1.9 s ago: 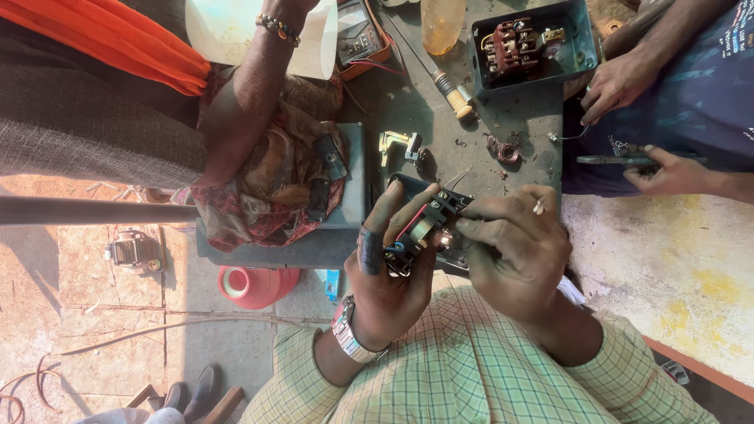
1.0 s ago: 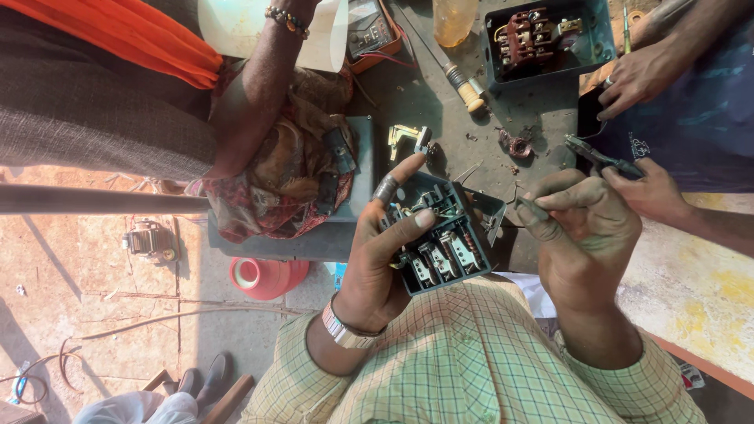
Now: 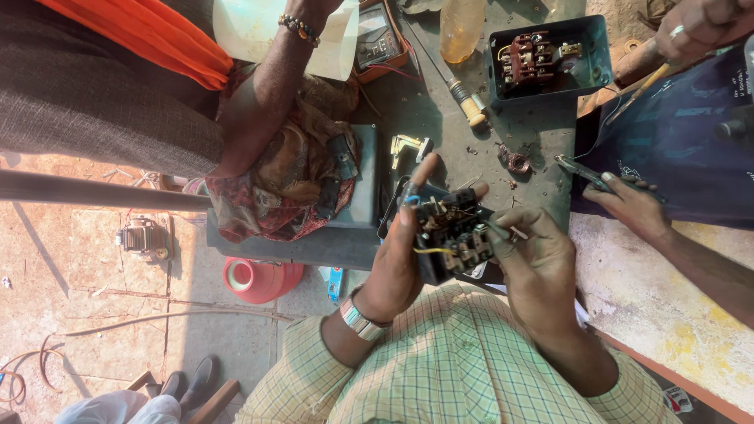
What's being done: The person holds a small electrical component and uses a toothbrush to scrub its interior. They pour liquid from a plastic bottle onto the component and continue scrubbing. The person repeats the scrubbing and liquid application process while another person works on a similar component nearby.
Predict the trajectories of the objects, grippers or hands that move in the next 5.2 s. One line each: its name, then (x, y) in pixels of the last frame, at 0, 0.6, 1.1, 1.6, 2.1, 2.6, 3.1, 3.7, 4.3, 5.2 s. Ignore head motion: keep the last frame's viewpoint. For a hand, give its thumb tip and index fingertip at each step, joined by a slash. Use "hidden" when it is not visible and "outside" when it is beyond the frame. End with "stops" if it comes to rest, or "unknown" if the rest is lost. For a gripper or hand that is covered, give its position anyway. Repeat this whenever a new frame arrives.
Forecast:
black electrical contactor block: (454, 236) (455, 248) (459, 248) (463, 249) (466, 249) (465, 249) (461, 248) (464, 250) (471, 272) (460, 255)
small thin grey scraping strip: (497, 230) hidden hidden hidden hidden hidden hidden hidden (507, 286) hidden
left hand: (404, 204)/(432, 154) (432, 221)/(451, 163) (447, 223)/(442, 166) (453, 225)/(442, 165) (459, 230)/(446, 164) (456, 225)/(444, 164) (456, 227)/(440, 164) (462, 233)/(438, 163) (432, 255)/(449, 164) (456, 226)/(446, 166)
right hand: (495, 237)/(502, 225) (472, 267)/(469, 252) (475, 262)/(470, 246) (484, 263)/(475, 252) (480, 262)/(473, 254) (485, 256)/(479, 247) (488, 262)/(473, 249) (485, 270)/(474, 258) (527, 311)/(533, 290) (481, 268)/(478, 248)

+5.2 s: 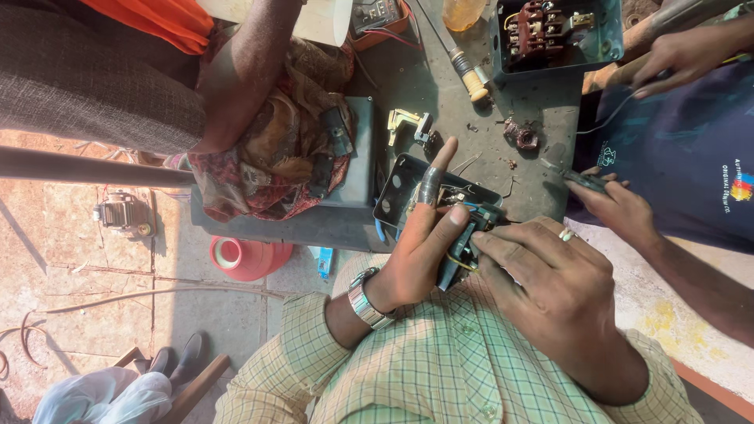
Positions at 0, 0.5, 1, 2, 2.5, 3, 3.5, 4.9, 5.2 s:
black electrical contactor block: (463, 241) (467, 235) (468, 236) (474, 227) (462, 240) (459, 235) (452, 230) (456, 237) (456, 236)
small thin grey scraping strip: hidden hidden hidden hidden (520, 229) (526, 203) (522, 190) hidden (514, 235)
left hand: (460, 211)/(448, 146) (469, 217)/(427, 134) (478, 217)/(468, 165) (466, 226)/(411, 146) (433, 190)/(450, 150) (420, 180)/(459, 162) (412, 177)/(451, 164) (433, 188)/(446, 161) (443, 186)/(454, 179)
right hand: (485, 255)/(483, 235) (490, 253)/(493, 239) (480, 245)/(493, 241) (480, 249)/(486, 245) (520, 236)/(527, 229) (522, 212)/(518, 196) (524, 195)/(517, 185) (473, 229)/(472, 216) (472, 228)/(473, 216)

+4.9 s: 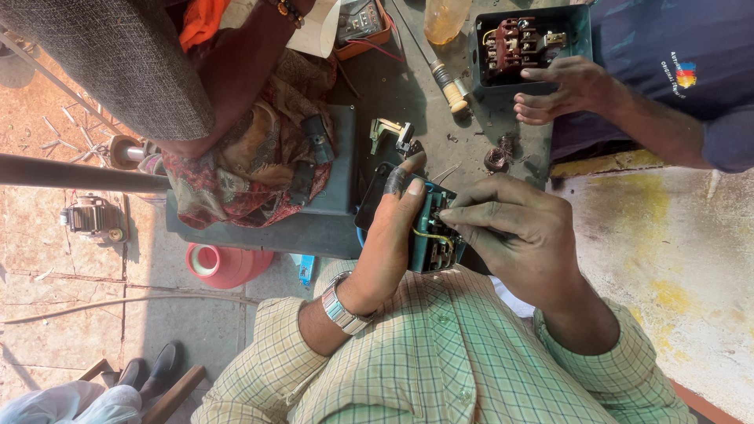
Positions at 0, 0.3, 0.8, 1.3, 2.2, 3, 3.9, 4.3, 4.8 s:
black electrical contactor block: (434, 232) (434, 233) (433, 226) (435, 217) (426, 227) (444, 233) (440, 225) stops
left hand: (412, 183)/(425, 159) (421, 183)/(432, 178) (429, 194)/(412, 146) (431, 193)/(438, 186) (409, 185)/(405, 144) (436, 193)/(434, 196) (426, 204)/(432, 198) (435, 207)/(440, 222) (432, 206)/(435, 207)
right hand: (450, 223)/(448, 210) (449, 222)/(449, 210) (450, 220)/(458, 216) (444, 217)/(449, 216) (443, 221)/(443, 210) (470, 220)/(467, 205) (452, 238)/(450, 228) stops

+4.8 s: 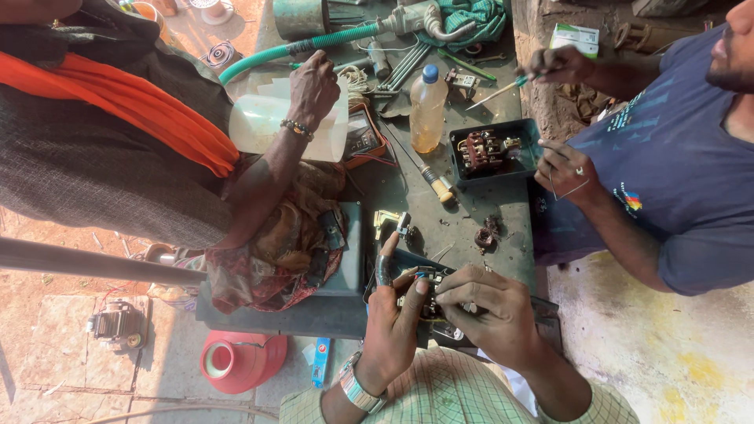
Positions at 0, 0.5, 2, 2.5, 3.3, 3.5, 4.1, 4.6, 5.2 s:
black electrical contactor block: (431, 300) (426, 311) (419, 307) (405, 307) (340, 281) (325, 288) (339, 274) stops
small thin grey scraping strip: hidden hidden (431, 287) (400, 290) hidden hidden hidden hidden hidden
left hand: (423, 282)/(427, 285) (421, 276)/(406, 240) (384, 272)/(407, 247) (372, 271)/(391, 245) (317, 276)/(334, 257) (304, 288)/(281, 255) (318, 273)/(291, 248) (317, 273)/(280, 250) (316, 273)/(288, 251)
right hand: (441, 306)/(443, 301) (439, 310)/(435, 304) (441, 305)/(438, 290) (411, 296)/(408, 287) (384, 230)/(379, 227) (377, 217)/(376, 211) (401, 217)/(387, 208) (390, 223)/(383, 217) (393, 218)/(377, 208)

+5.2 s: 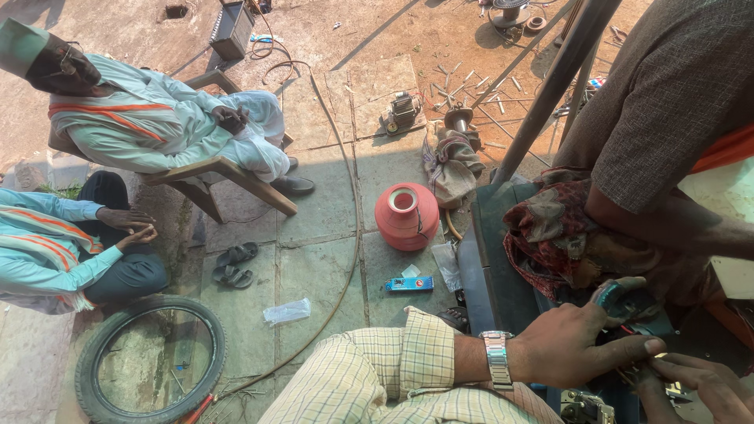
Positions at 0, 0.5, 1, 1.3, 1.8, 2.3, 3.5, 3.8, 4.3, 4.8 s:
black electrical contactor block: (630, 363) (626, 364) (625, 363) (624, 360) (624, 359) (625, 359) (617, 402) (593, 403) outside outside
left hand: (654, 355)/(636, 289) (652, 355)/(635, 285) (650, 358)/(632, 283) (648, 357)/(631, 309) (648, 360)/(629, 310) (649, 356)/(633, 290) (647, 398)/(636, 362) (615, 402)/(635, 340) outside/(681, 386) (651, 422)/(688, 389)
right hand: (652, 382)/(665, 361) (643, 382)/(660, 366) (641, 382)/(658, 364) (643, 378)/(660, 361) (642, 383)/(657, 363) (649, 396)/(664, 369) (627, 421)/(644, 413) outside outside outside

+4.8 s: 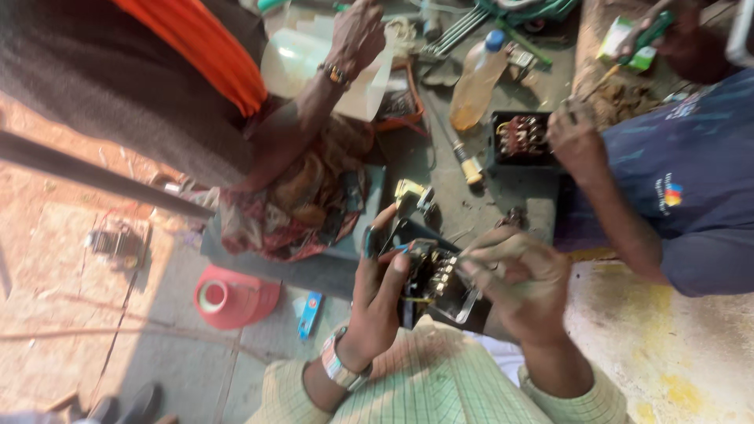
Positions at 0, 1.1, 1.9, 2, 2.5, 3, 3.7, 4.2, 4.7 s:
black electrical contactor block: (417, 283) (486, 323) (456, 296) (452, 298) (453, 293) (447, 266) (386, 227) (358, 245) (340, 246)
small thin grey scraping strip: hidden (575, 286) (561, 281) (558, 280) (550, 276) (532, 272) hidden hidden hidden
left hand: (402, 256)/(393, 207) (445, 257)/(506, 223) (402, 233)/(474, 209) (399, 227)/(476, 214) (403, 224)/(470, 226) (430, 246)/(441, 194) (391, 233)/(349, 181) (354, 238)/(322, 204) (323, 236)/(302, 207)
right hand: (470, 267)/(478, 262) (570, 291)/(579, 287) (555, 283)/(562, 283) (552, 283)/(559, 279) (546, 280)/(550, 273) (528, 283)/(524, 286) (556, 262)/(552, 252) (478, 245)/(473, 233) (453, 257)/(445, 253)

